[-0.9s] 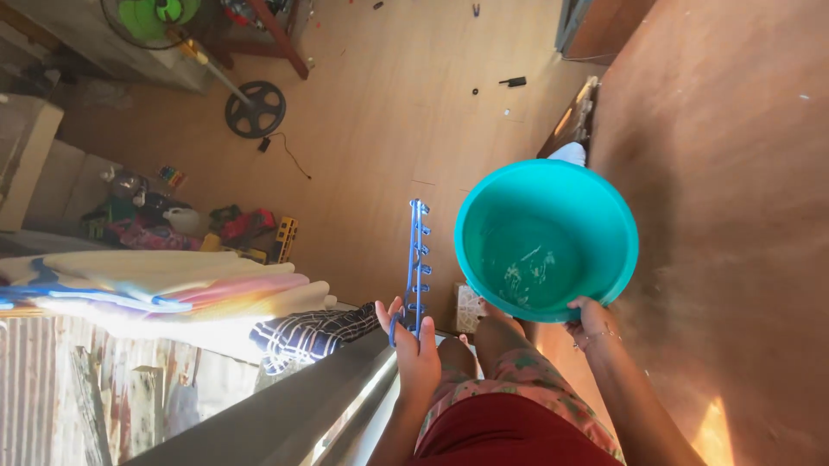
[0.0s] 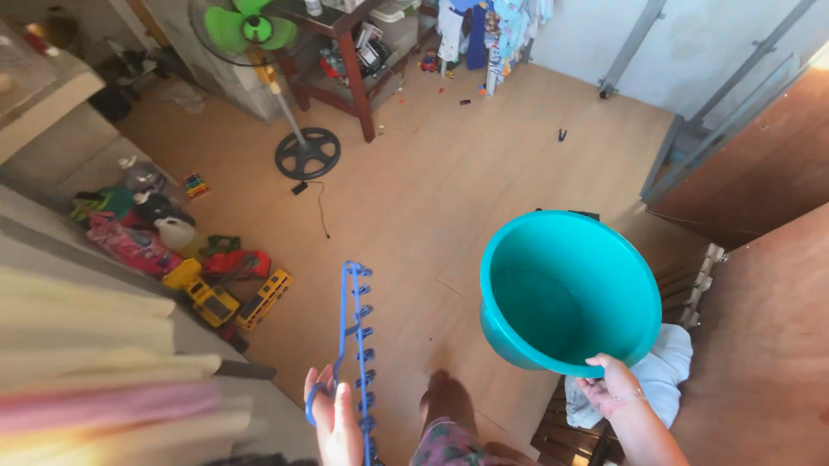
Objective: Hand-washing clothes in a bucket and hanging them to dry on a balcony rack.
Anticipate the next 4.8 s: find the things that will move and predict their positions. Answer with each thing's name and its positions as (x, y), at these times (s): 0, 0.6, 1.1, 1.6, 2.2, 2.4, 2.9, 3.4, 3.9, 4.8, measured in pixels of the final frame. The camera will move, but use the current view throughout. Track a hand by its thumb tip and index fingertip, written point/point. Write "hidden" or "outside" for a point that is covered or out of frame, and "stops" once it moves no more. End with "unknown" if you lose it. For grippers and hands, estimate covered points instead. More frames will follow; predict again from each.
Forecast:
teal plastic bucket: (567, 293) (567, 274) (564, 197) (563, 138) (584, 97) (594, 95) (588, 81) (553, 77) (536, 52) (403, 111)
blue plastic clip hanger: (356, 362) (385, 203) (435, 134) (437, 11) outside outside outside hidden hidden hidden
left hand: (341, 390)/(311, 372) (385, 220)/(366, 208) (420, 144)/(409, 136) (431, 19)/(428, 6) outside outside outside outside (572, 21)/(564, 34) (441, 117)/(440, 128)
right hand: (588, 360)/(591, 358) (571, 318)/(572, 314) unknown

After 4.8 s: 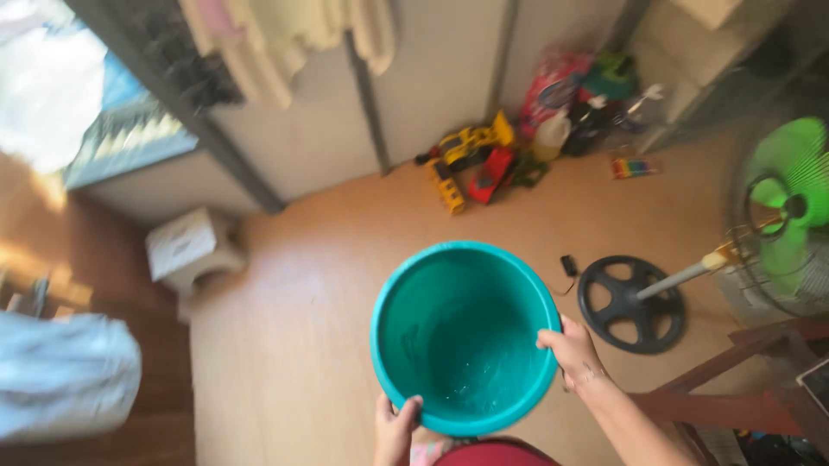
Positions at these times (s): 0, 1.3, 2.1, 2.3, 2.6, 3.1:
teal plastic bucket: (465, 338) (659, 120) (816, 97) outside outside outside
left hand: (417, 393)/(408, 382) (617, 63)/(621, 61) outside outside outside outside
right hand: (541, 336)/(538, 326) (685, 131)/(684, 140) outside outside outside outside

